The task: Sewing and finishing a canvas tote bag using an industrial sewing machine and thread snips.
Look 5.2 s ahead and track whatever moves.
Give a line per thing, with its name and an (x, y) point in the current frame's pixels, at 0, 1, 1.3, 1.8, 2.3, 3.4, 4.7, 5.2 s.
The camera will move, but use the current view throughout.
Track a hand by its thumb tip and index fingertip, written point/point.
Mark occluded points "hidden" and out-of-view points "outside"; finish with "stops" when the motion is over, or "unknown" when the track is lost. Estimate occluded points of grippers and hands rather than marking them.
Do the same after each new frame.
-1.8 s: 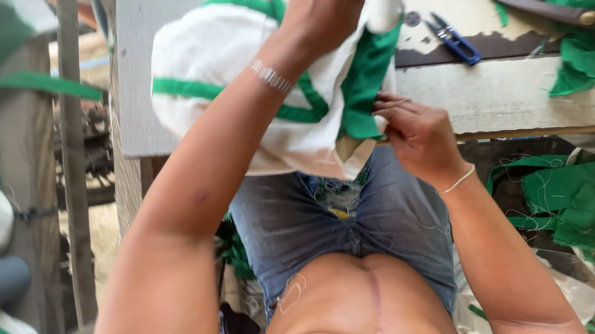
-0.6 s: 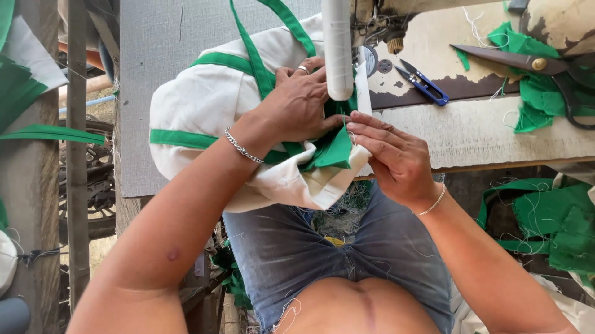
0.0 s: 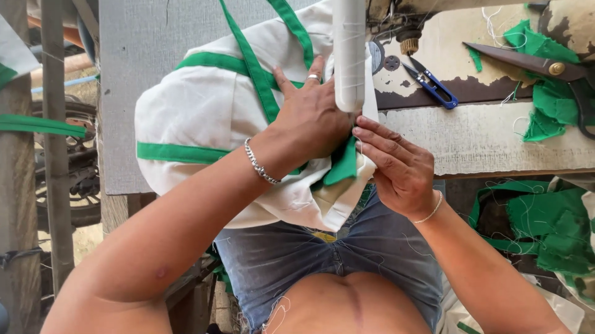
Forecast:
left hand: (365, 105)/(370, 71) (355, 98)/(355, 100) (355, 115)/(354, 69) (356, 119)/(361, 90) (362, 117)/(355, 62) (362, 92)/(370, 74) (361, 102)/(359, 62) (355, 115)/(356, 62)
right hand: (369, 165)/(356, 146) (366, 154)/(349, 149) (362, 157)/(349, 152) (362, 160)/(349, 151) (363, 159)/(350, 150) (370, 154)/(357, 148) (364, 152)/(349, 150) (370, 154)/(354, 149)

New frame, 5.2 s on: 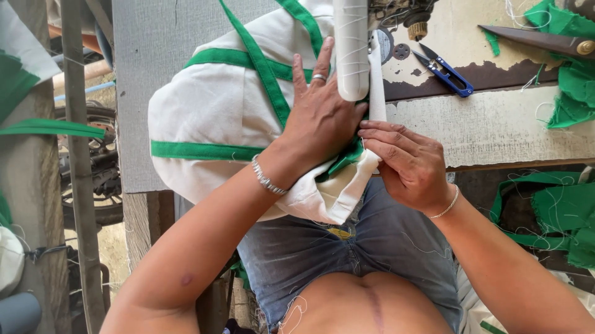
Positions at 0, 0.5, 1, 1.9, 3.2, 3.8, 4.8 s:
white canvas tote bag with green straps: (265, 119) (266, 120) (262, 113) (263, 125) (278, 107) (270, 94) (265, 95)
left hand: (363, 108)/(362, 54) (361, 159)/(371, 120) (331, 150)/(365, 113) (372, 130)/(377, 92) (355, 136)/(367, 110) (349, 122)/(364, 105) (323, 202)/(307, 203)
right hand: (378, 148)/(361, 143) (385, 154)/(372, 146) (364, 155)/(353, 138) (387, 148)/(371, 141) (359, 145)/(355, 132) (367, 128)/(360, 120) (371, 130)/(363, 120)

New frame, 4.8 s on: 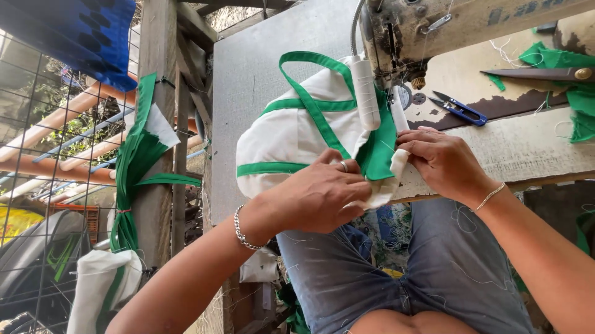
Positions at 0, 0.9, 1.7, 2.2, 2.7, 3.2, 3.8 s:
white canvas tote bag with green straps: (316, 135) (317, 145) (323, 150) (318, 142) (319, 140) (316, 142) (313, 144)
left hand: (365, 207)/(352, 208) (374, 215)/(373, 220) (396, 202)/(402, 180) (352, 165)/(378, 149) (346, 226)/(360, 192) (381, 197)/(386, 187) (374, 212)/(406, 199)
right hand: (405, 156)/(396, 149) (378, 215)/(369, 206) (402, 221)/(396, 216) (381, 210)/(374, 203) (398, 220)/(389, 217) (395, 224)/(385, 218) (400, 226)/(389, 220)

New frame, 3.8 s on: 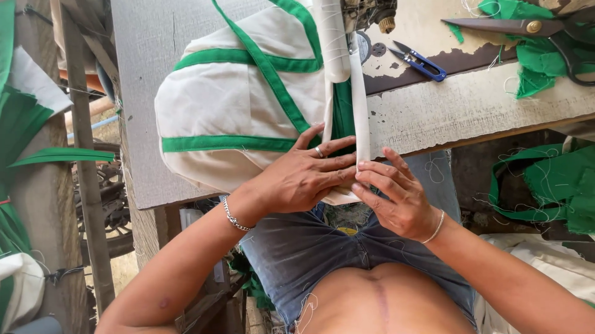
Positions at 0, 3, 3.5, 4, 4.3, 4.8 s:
white canvas tote bag with green straps: (260, 107) (282, 112) (275, 118) (289, 106) (264, 110) (280, 98)
left hand: (333, 181)/(367, 166) (363, 202)/(375, 174) (349, 179)/(374, 177) (367, 189)/(377, 174) (358, 191)/(373, 182) (377, 184)/(376, 137)

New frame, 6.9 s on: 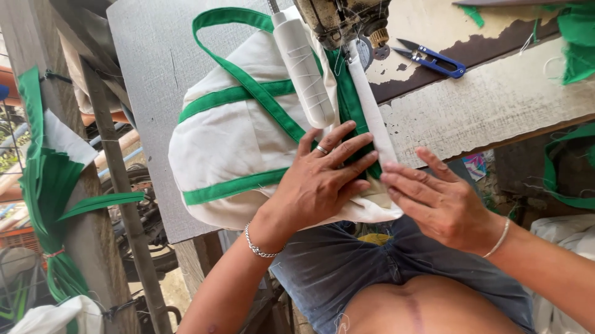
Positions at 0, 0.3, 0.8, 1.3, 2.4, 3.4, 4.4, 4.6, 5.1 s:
white canvas tote bag with green straps: (274, 137) (282, 135) (271, 106) (264, 74) (253, 79) (251, 76) (247, 88) (245, 83) (248, 88)
left hand: (368, 184)/(375, 156) (363, 186)/(379, 159) (357, 162)/(370, 139) (343, 125)/(356, 104) (369, 163)/(354, 108) (352, 148)/(355, 120) (364, 155)/(361, 115) (351, 149)/(346, 94) (361, 152)/(360, 97)
right hand: (398, 203)/(384, 193) (404, 206)/(385, 192) (389, 168)/(374, 160) (369, 127)/(359, 126) (367, 142)/(365, 138) (367, 147)/(369, 139) (373, 139)/(356, 128) (377, 132)/(360, 123) (376, 131)/(354, 120)

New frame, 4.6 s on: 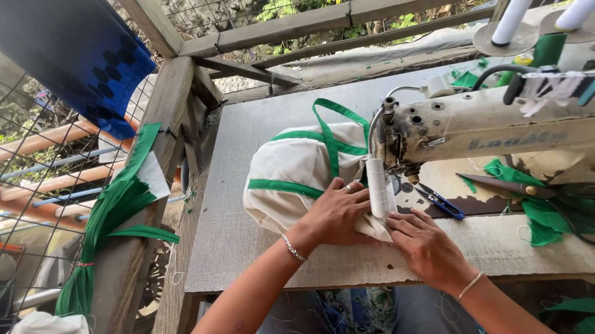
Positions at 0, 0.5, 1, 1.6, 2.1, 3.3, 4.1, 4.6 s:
white canvas tote bag with green straps: (311, 178) (314, 182) (314, 176) (320, 175) (323, 164) (320, 162) (314, 162) (313, 164)
left hand: (379, 245)/(381, 207) (387, 249)/(391, 211) (384, 249)/(388, 224) (378, 243)/(386, 217) (378, 229)/(385, 210) (369, 220)/(384, 206) (372, 221)/(371, 218) (374, 233)/(375, 204)
right hand: (397, 242)/(385, 231) (397, 240)/(382, 227) (391, 240)/(389, 237) (390, 234)/(386, 229) (388, 219)/(384, 215) (386, 228)/(389, 227) (391, 229)/(390, 225) (394, 231)/(396, 227)

